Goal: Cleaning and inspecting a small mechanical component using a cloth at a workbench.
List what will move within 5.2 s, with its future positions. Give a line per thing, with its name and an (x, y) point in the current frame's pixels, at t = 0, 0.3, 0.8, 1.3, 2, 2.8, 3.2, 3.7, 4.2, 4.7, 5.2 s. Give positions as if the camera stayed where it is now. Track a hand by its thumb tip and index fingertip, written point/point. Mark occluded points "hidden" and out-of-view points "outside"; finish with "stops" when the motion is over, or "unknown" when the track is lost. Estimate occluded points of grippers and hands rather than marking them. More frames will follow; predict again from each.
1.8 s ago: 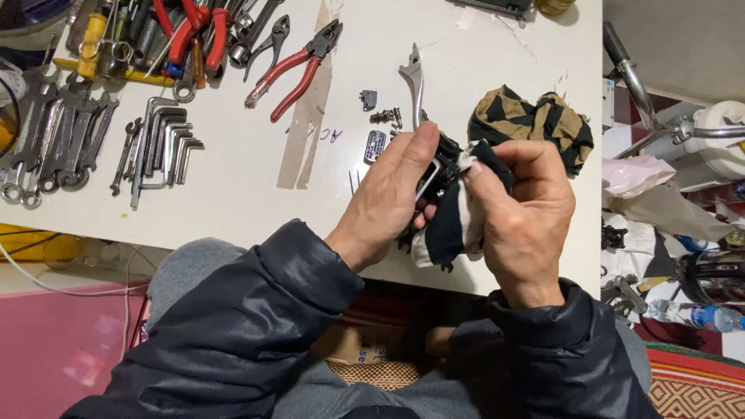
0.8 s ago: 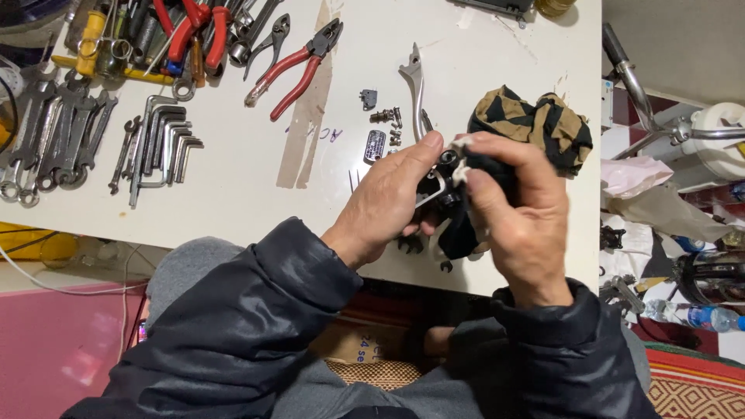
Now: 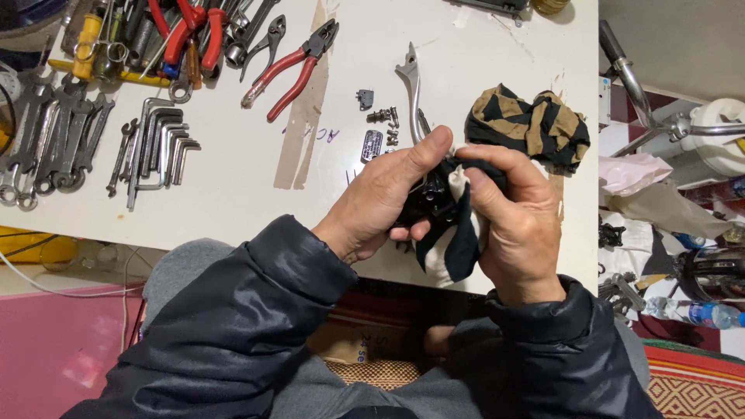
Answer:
black brake master cylinder body: (431, 196) (438, 195) (433, 192) (433, 198) (428, 202) (433, 212) (435, 213) (431, 209) (430, 205) (423, 201) (421, 212)
black and white striped cloth: (461, 227) (475, 208) (454, 226) (460, 215) (457, 220) (466, 224) (475, 234) (476, 230) (472, 219) (464, 214) (458, 215)
left hand: (448, 131)/(458, 185) (450, 134)/(451, 195) (453, 132)/(417, 205) (452, 130)/(445, 205) (449, 128)/(434, 194) (446, 132)/(421, 191) (442, 128)/(424, 198) (440, 121)/(425, 204) (445, 136)/(443, 218) (453, 142)/(447, 191) (456, 148)/(461, 198)
right hand: (468, 172)/(467, 151) (520, 146)/(502, 131) (473, 169)/(460, 153) (484, 175)/(462, 153) (467, 176)/(465, 183) (458, 160)/(475, 193) (459, 181)/(472, 191) (461, 189)/(468, 175) (468, 169)/(470, 172) (472, 175)/(470, 180) (464, 175)/(468, 183)

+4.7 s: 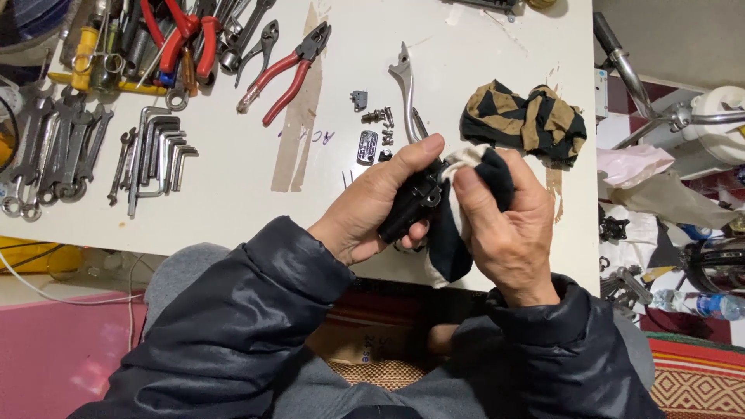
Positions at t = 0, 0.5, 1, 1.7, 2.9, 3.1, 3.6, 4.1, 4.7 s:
black brake master cylinder body: (414, 200) (413, 210) (418, 210) (420, 182) (400, 168) (401, 164) (413, 177) (427, 192) (424, 193)
black and white striped cloth: (456, 212) (450, 212) (454, 213) (483, 197) (476, 165) (513, 173) (426, 185) (488, 196) (446, 201)
left hand: (442, 140)/(439, 190) (445, 146)/(453, 196) (444, 144)/(442, 199) (418, 120)/(440, 181) (403, 114)/(437, 185) (399, 110)/(432, 188) (392, 111)/(447, 169) (410, 123)/(433, 238) (412, 132)/(406, 188)
right hand: (462, 173)/(461, 177) (454, 173)/(459, 181) (452, 179)/(453, 173) (498, 153)/(530, 142) (503, 171)/(498, 155) (577, 160)/(566, 130) (436, 200)/(433, 132) (512, 146)/(518, 126) (460, 167)/(467, 142)

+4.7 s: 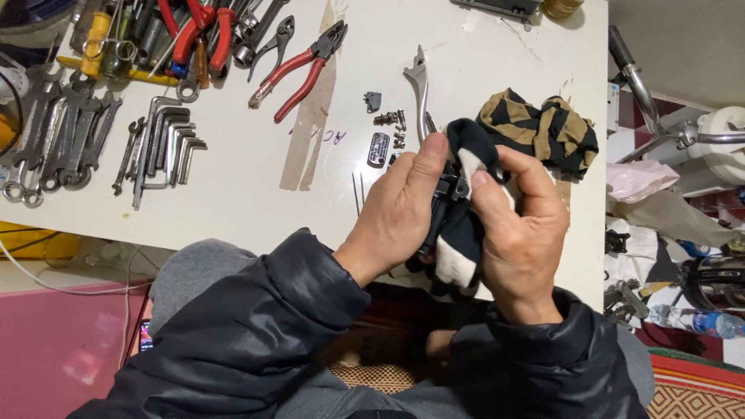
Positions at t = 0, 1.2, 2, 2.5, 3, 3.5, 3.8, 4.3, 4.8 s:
black brake master cylinder body: (443, 200) (439, 196) (441, 203) (419, 205) (430, 185) (428, 174) (433, 174) (426, 170) (426, 171)
black and white striped cloth: (463, 209) (485, 196) (476, 219) (449, 206) (443, 223) (436, 235) (442, 224) (448, 231) (427, 229)
left hand: (436, 139)/(424, 194) (440, 131)/(461, 202) (449, 140)/(465, 203) (428, 129)/(462, 175) (423, 127)/(438, 181) (400, 124)/(417, 130) (416, 134)/(422, 167) (402, 120)/(445, 134) (420, 117)/(441, 168)
right hand: (481, 176)/(489, 151) (510, 172)/(506, 144) (489, 188)/(493, 164) (445, 200)/(458, 178) (447, 200)/(451, 180) (431, 222)/(430, 214) (440, 213)/(444, 203) (452, 200)/(457, 188) (411, 230)/(422, 212)

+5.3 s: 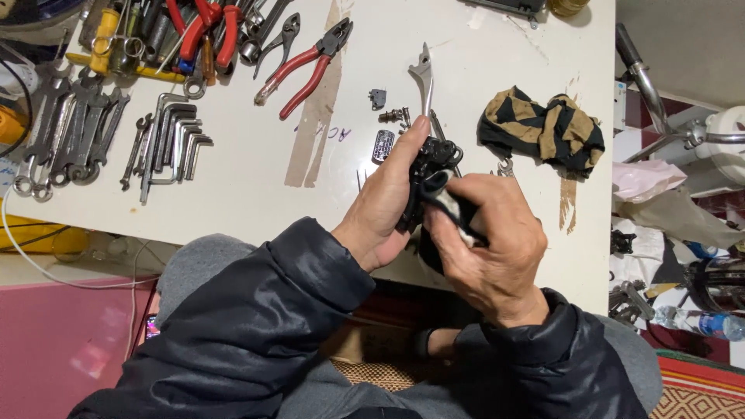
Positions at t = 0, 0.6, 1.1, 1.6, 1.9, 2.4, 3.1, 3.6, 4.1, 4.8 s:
black brake master cylinder body: (427, 170) (420, 165) (422, 175) (430, 182) (423, 179) (427, 178) (436, 192) (438, 197) (441, 197) (429, 184)
black and white striped cloth: (445, 215) (425, 220) (446, 217) (453, 229) (448, 223) (451, 225) (478, 208) (464, 217) (467, 225) (450, 231)
left hand: (424, 120)/(438, 153) (408, 106)/(436, 148) (423, 116)/(436, 162) (430, 118)/(438, 156) (425, 112)/(437, 156) (433, 116)/(452, 125) (432, 112)/(453, 188) (438, 124)/(446, 184) (446, 126)/(437, 186) (429, 116)/(444, 165)
right hand: (439, 204)/(448, 186) (421, 223)/(428, 207) (445, 196)/(451, 184) (460, 186)/(462, 180) (449, 200)/(452, 191) (459, 190)/(455, 186) (494, 168)/(495, 154) (482, 172)/(479, 158) (484, 171)/(484, 165) (454, 196)/(456, 184)

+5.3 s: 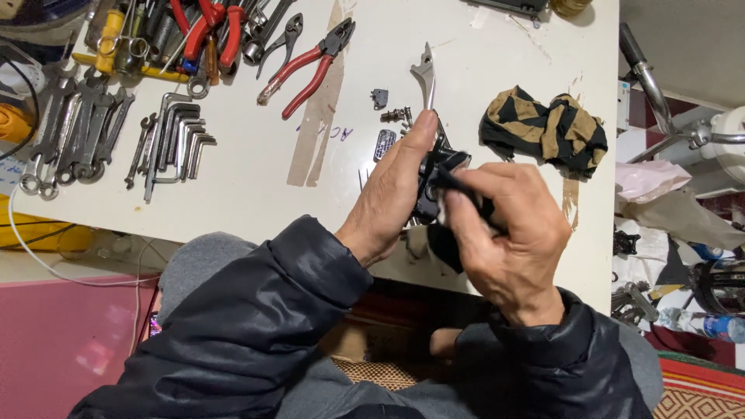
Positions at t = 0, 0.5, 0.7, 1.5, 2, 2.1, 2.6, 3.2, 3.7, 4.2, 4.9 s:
black brake master cylinder body: (433, 180) (425, 166) (421, 163) (425, 179) (440, 194) (435, 191) (442, 187) (421, 148) (430, 148) (426, 153) (425, 157)
black and white striped cloth: (452, 219) (428, 212) (422, 209) (444, 216) (469, 227) (466, 223) (475, 219) (449, 242) (454, 244) (453, 223) (479, 205)
left hand: (426, 118)/(432, 113) (418, 108)/(430, 164) (396, 111)/(433, 150) (423, 130)/(437, 157) (447, 146)/(443, 182) (441, 144)/(459, 168) (425, 133)/(421, 161) (445, 153)/(402, 120) (454, 158)/(416, 115) (453, 158)/(414, 119) (452, 147)/(416, 112)
right hand: (455, 190)/(457, 175) (423, 217)/(426, 205) (421, 219)/(425, 205) (440, 206)/(452, 191) (476, 189)/(483, 173) (469, 209)/(475, 190) (486, 194)/(502, 163) (466, 192)/(481, 174) (467, 205)/(491, 195) (461, 212)/(461, 199) (503, 183)/(511, 162)

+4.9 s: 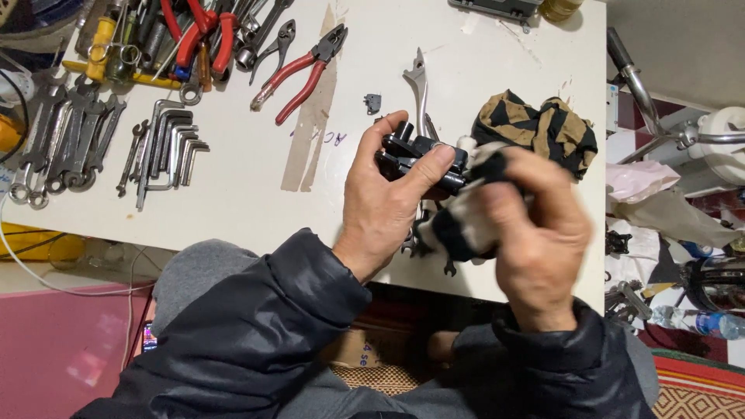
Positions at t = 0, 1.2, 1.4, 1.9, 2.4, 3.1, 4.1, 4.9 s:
black brake master cylinder body: (417, 163) (418, 161) (419, 165) (429, 167) (437, 182) (436, 179) hidden (428, 188)
black and white striped cloth: (470, 209) (451, 220) (457, 229) (497, 211) (486, 206) (475, 187) (458, 222) (479, 207)
left hand: (442, 153)/(407, 119) (443, 157)/(408, 127) (441, 159)/(408, 126) (420, 132)/(457, 166) (435, 150)/(464, 186) (434, 142)/(459, 179) (445, 155)/(428, 216) (453, 165)/(437, 197)
right hand: (493, 188)/(501, 167) (471, 180)/(470, 156) (487, 174)/(491, 169) (564, 143)/(557, 146) (542, 161)/(522, 137) (480, 203)/(503, 123) (455, 191)/(484, 193) (493, 171)/(496, 167)

